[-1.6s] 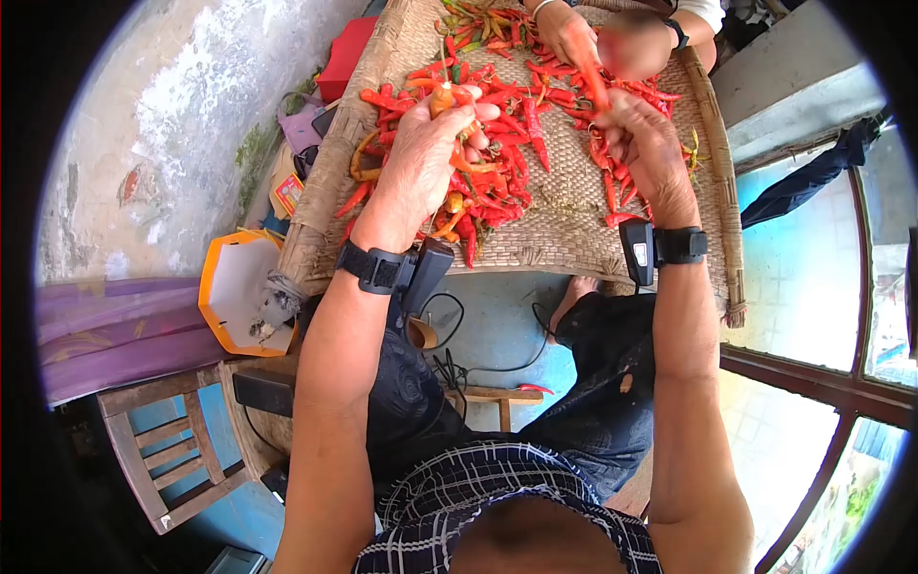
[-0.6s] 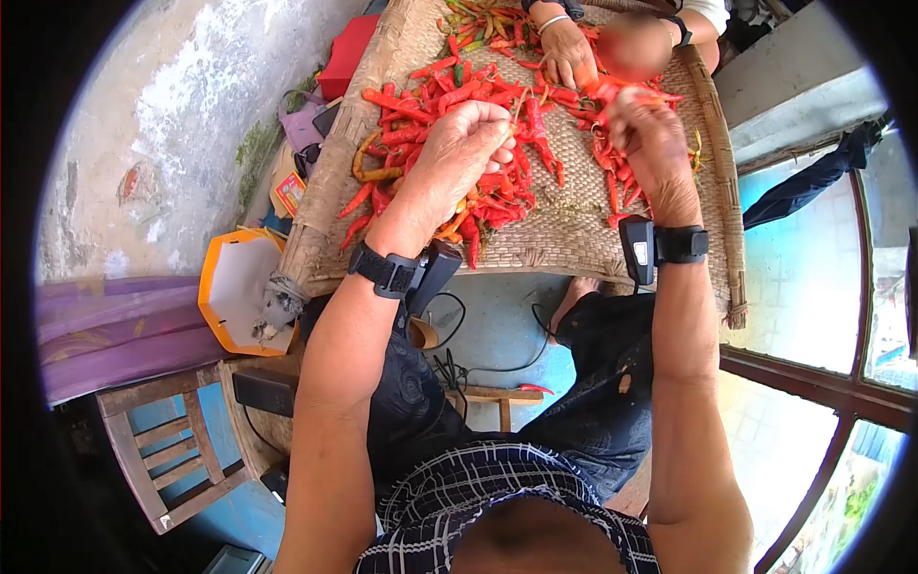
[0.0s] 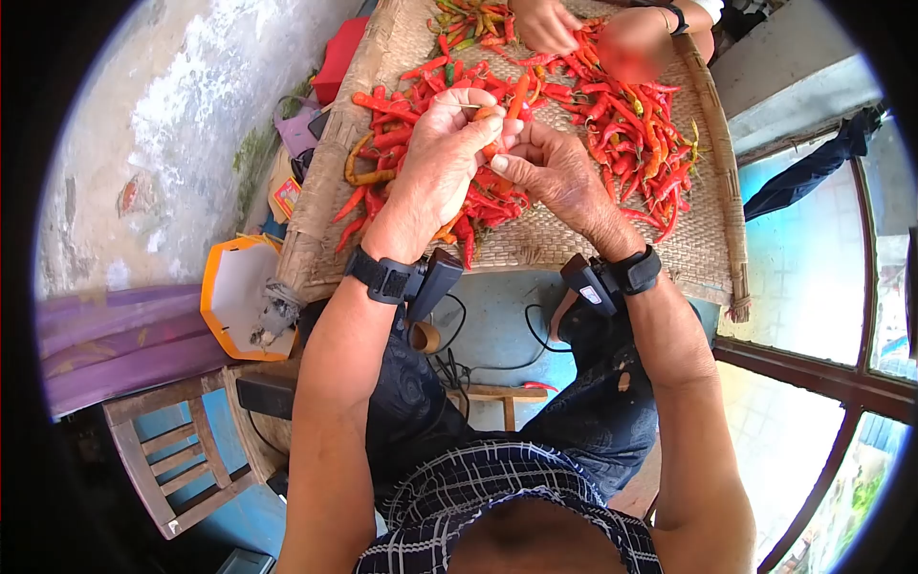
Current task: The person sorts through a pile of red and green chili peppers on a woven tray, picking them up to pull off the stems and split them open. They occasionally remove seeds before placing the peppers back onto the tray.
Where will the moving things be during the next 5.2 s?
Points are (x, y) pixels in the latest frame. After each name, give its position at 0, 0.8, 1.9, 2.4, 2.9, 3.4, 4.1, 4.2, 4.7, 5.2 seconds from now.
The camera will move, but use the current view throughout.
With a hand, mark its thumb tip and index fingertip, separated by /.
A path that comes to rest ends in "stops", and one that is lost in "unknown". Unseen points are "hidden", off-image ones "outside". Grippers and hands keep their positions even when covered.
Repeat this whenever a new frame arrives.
slender orange-red chili pepper: (516, 100) (535, 115) hidden hidden hidden hidden hidden hidden hidden hidden
red chili pepper: hidden hidden hidden hidden hidden hidden (494, 176) (526, 140) hidden hidden
long red chili pepper: hidden hidden hidden hidden hidden hidden hidden hidden (488, 148) (559, 76)
left hand: (492, 112)/(496, 101) (510, 154)/(505, 135) (508, 124)/(493, 101) (500, 114)/(506, 104) (523, 141)/(510, 135) (500, 126)/(497, 130) (459, 103)/(467, 96) (442, 96)/(452, 85) (481, 115)/(472, 85) (485, 110)/(487, 108)
right hand: (495, 156)/(496, 144) (560, 111)/(560, 97) (501, 162)/(500, 155) (581, 90)/(591, 62) (518, 157)/(512, 155) (622, 81)/(616, 71) (524, 186)/(532, 195) (559, 152)/(555, 154) (512, 152)/(497, 135) (604, 68)/(590, 75)

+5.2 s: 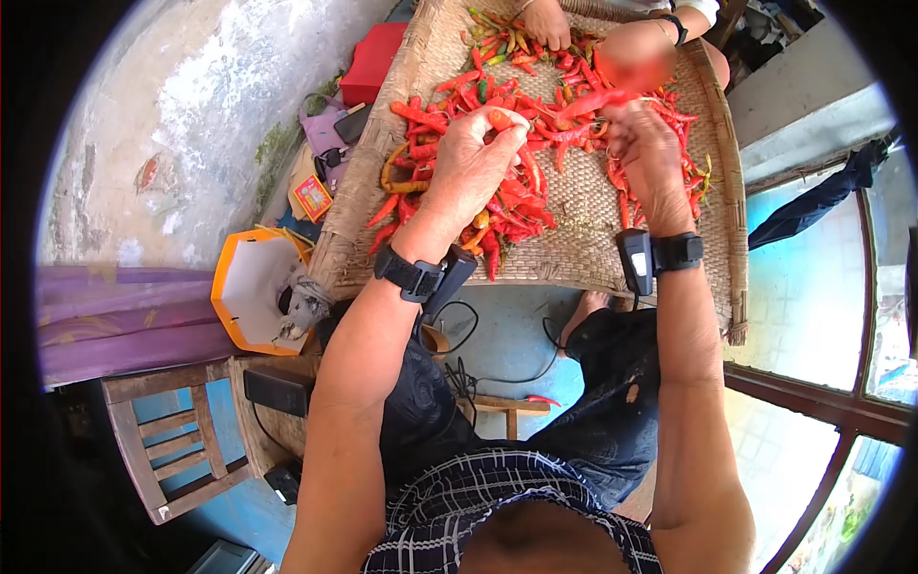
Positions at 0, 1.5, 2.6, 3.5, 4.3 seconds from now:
long curved red chili pepper: hidden hidden (527, 175) (532, 118) (614, 81)
left hand: (523, 130)/(524, 129) (506, 122)/(505, 103) (505, 160)/(507, 149) (516, 128)/(506, 130) (522, 151)/(511, 144)
right hand: (633, 100)/(619, 104) (618, 108)/(605, 111) (583, 156)/(578, 160) (533, 178)/(530, 161) (639, 108)/(633, 109)

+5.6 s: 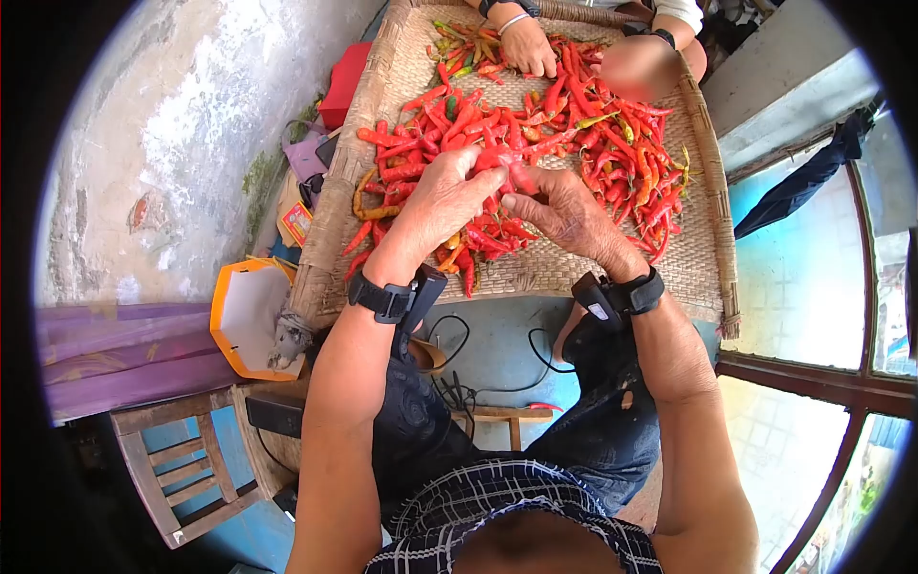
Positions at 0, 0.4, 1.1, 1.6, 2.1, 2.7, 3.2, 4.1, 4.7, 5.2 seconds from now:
long red chili pepper: (519, 174) (571, 112) hidden hidden hidden hidden hidden hidden hidden hidden
plump red chili pepper: (491, 158) (471, 149) (493, 168) hidden hidden hidden hidden hidden hidden hidden
red chili pepper: hidden hidden hidden hidden hidden hidden hidden (470, 135) (488, 118) hidden
left hand: (504, 173)/(501, 175) (486, 158)/(480, 156) (507, 167)/(502, 172) (494, 168)/(488, 168) (486, 167)/(480, 161) (483, 167)/(475, 156) (511, 197)/(499, 155) (481, 138)/(482, 143) (496, 142)/(499, 142) (469, 126)/(482, 135)
right hand: (505, 200)/(507, 194) (568, 149)/(562, 142) (501, 209)/(497, 210) (559, 135)/(568, 109) (499, 164)/(489, 115) (506, 217)/(493, 171) (526, 191)/(514, 158) (612, 105)/(606, 104) (524, 187)/(521, 177) (578, 127)/(566, 128)

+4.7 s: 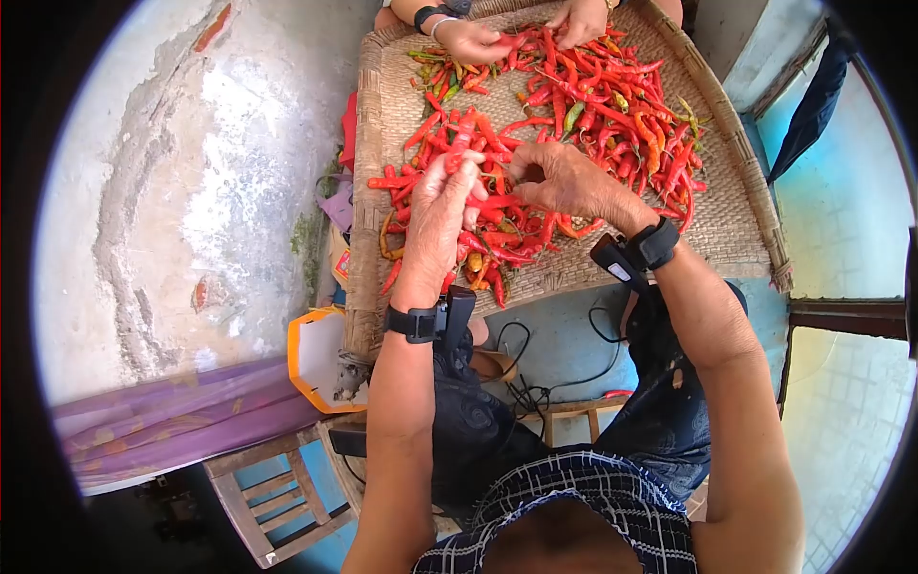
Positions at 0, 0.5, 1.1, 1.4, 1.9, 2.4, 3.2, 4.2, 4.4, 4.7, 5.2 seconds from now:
long red chili pepper: hidden (500, 187) (546, 102) hidden hidden hidden hidden hidden hidden hidden hidden
orange-red chili pepper: hidden hidden hidden hidden hidden (471, 166) (458, 185) (470, 174) (484, 186) (532, 101) (524, 111)
left hand: (473, 164)/(481, 161) (442, 158)/(462, 160) (435, 156)/(450, 158) (519, 182)/(530, 198) (552, 237)/(548, 198) (480, 182)/(477, 168) (481, 188)/(479, 185) (502, 192)/(498, 185) (521, 197)/(515, 187) (500, 192)/(494, 191) (494, 195)/(490, 198)
right hand: (520, 193)/(516, 184) (549, 120)/(544, 123) (554, 133)/(554, 132) (524, 183)/(509, 150) (563, 108)/(568, 91) (525, 180)/(515, 152) (560, 131)/(559, 130) (496, 182)/(508, 178) (500, 183)/(515, 190) (563, 90)/(561, 105) (579, 196)/(565, 184)

